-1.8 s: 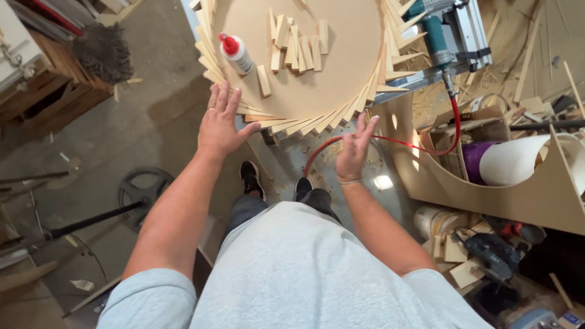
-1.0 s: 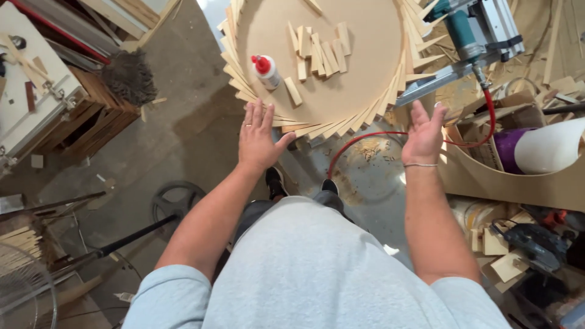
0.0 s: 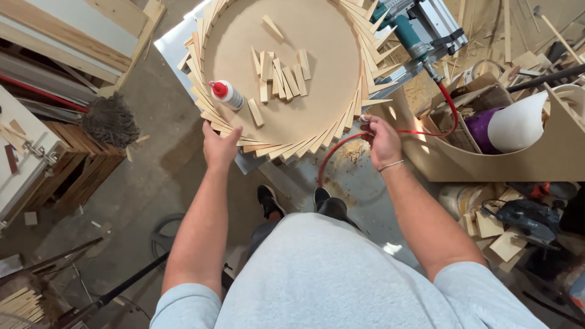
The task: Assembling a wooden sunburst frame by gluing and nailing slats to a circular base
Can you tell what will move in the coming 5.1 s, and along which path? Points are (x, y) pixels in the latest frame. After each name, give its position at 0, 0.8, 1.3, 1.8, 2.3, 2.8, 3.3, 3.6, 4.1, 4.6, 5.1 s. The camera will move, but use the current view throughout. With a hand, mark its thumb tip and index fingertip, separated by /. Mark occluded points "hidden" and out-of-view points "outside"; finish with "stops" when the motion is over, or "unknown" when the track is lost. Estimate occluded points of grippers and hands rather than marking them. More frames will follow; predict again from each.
white glue bottle with red cap: (228, 95) (228, 95) (228, 95) (228, 95) (228, 95) (228, 91) (250, 127) (293, 154) (353, 179) (366, 151) (360, 146)
left hand: (240, 130)/(207, 121) (241, 129)/(208, 121) (239, 130)/(206, 123) (240, 130)/(207, 122) (241, 128)/(199, 114) (242, 102)/(223, 85) (257, 128)/(255, 119) (300, 148)/(299, 145) (340, 156)/(339, 167) (244, 107)/(231, 90) (242, 113)/(229, 94)
right hand: (371, 125)/(364, 117) (367, 149)/(364, 124) (357, 144)/(356, 120) (363, 157)/(365, 129) (319, 173)/(318, 160) (284, 195)/(283, 177) (312, 189)/(309, 175) (332, 185)/(337, 198) (336, 175)/(361, 166) (350, 157)/(372, 141) (349, 157)/(363, 140)

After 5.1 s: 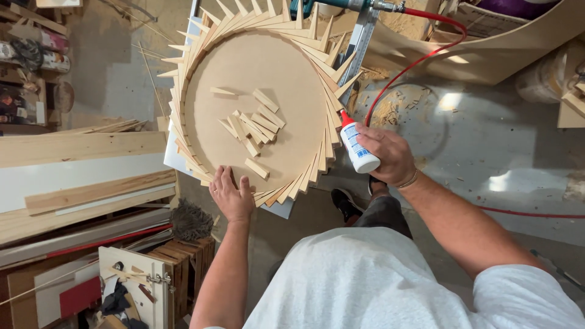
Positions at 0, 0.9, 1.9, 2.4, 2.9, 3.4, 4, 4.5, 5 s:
white glue bottle with red cap: (357, 144) (357, 147) (365, 152) (358, 166) (356, 167) (392, 145) (371, 156) (356, 166) (352, 169)
right hand: (353, 162)/(355, 138) (353, 160)/(353, 141) (361, 166)/(365, 144) (356, 183)/(354, 162) (355, 183)/(352, 168) (389, 155)/(399, 134) (362, 167)/(380, 145) (349, 178)/(360, 160) (350, 180)/(350, 169)

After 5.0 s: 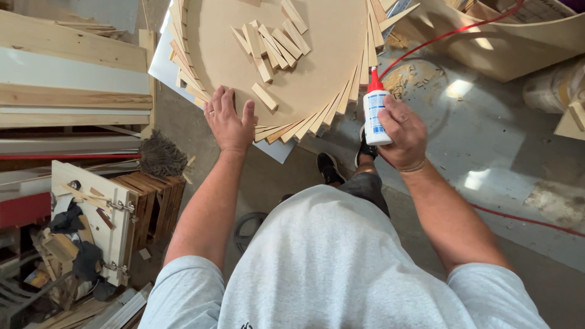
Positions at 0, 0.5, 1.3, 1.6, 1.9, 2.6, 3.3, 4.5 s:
white glue bottle with red cap: (378, 113) (381, 121) (378, 113) (385, 121) (373, 137) (327, 168) (194, 88) (210, 82)
left hand: (255, 103)/(233, 91) (254, 103)/(233, 91) (254, 104)/(233, 92) (254, 103)/(233, 92) (254, 103)/(233, 92) (308, 158)/(328, 149) (218, 79)/(192, 81) (234, 91)/(204, 82)
right hand: (369, 127)/(377, 111) (375, 130)/(384, 116) (374, 125)/(379, 112) (378, 132)/(389, 119) (368, 150)/(375, 136) (331, 182)/(329, 176) (395, 103)/(371, 82) (296, 183)/(299, 169)

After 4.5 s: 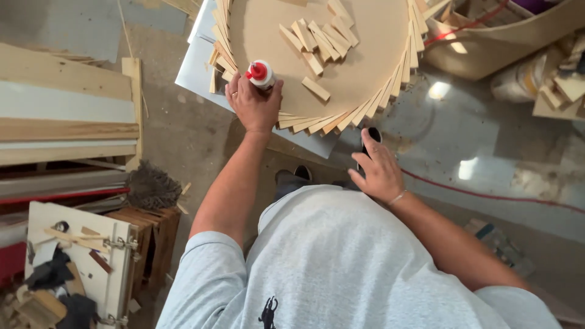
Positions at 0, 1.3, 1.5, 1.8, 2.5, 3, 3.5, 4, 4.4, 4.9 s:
tapered wooden slat: (341, 12) (341, 12) (341, 12) (341, 12) (341, 12) (338, 19) outside (392, 59) (339, 103) (312, 124)
left hand: (283, 84)/(254, 76) (286, 83)/(260, 75) (285, 88)/(257, 72) (277, 119)/(243, 99) (449, 122)/(460, 75) (332, 20)/(338, 5) (381, 9)/(383, 10) (368, 67)/(375, 65) (326, 99)/(330, 100) (297, 110)/(305, 118)
right hand: (351, 169)/(355, 155) (368, 175)/(364, 159) (409, 189)/(387, 171) (414, 176)/(407, 198) (467, 148)/(447, 117) (516, 40)/(485, 66) (563, 51)/(529, 102) (493, 88)/(473, 133) (486, 85)/(469, 123) (438, 84)/(444, 119)

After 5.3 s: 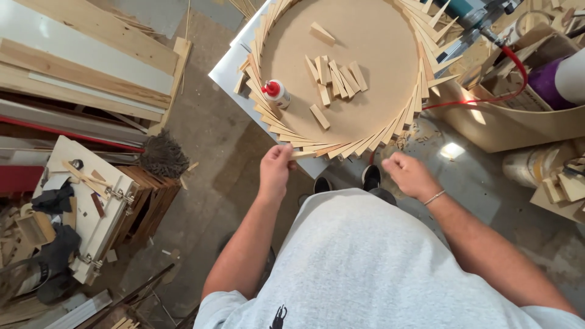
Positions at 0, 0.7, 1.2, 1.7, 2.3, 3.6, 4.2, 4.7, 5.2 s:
tapered wooden slat: (302, 154) (371, 165) (384, 159) (371, 175) (341, 175) (343, 164) (364, 172) (444, 113) (430, 106)
left hand: (291, 145)/(292, 151) (363, 162)/(364, 155) (376, 166)/(374, 153) (365, 179)/(363, 169) (336, 180)/(331, 167) (316, 181)/(315, 175) (325, 168)/(324, 163) (357, 136)/(355, 132) (393, 109)/(382, 104)
right hand: (388, 159)/(392, 175) (382, 169)/(374, 165) (422, 155)/(423, 173) (401, 164)/(398, 178) (347, 183)/(343, 180) (348, 171)/(346, 175) (372, 176)/(373, 164) (453, 118)/(450, 115) (444, 104)/(438, 102)

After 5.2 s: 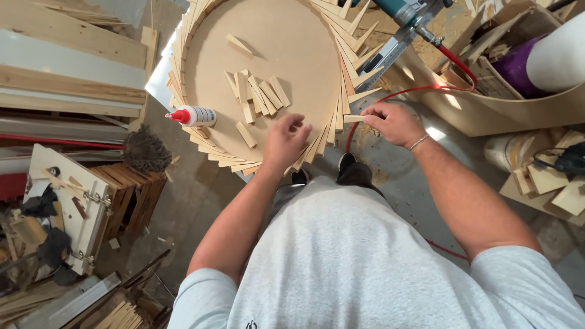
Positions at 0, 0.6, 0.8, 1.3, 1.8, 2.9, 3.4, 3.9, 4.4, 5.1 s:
teal pneumatic nail gun: (396, 8) (396, 8) (396, 8) (396, 8) hidden outside outside (428, 152) (363, 175) (360, 174)
left hand: (311, 127)/(304, 119) (346, 117)/(333, 112) stops
right hand: (367, 117)/(363, 115) (363, 112)/(364, 108) (362, 113)/(360, 108) (349, 114)/(348, 115) (375, 128)/(377, 130) (375, 6)/outside outside (413, 146)/(422, 153) (355, 167)/(362, 166) (350, 168)/(356, 167)

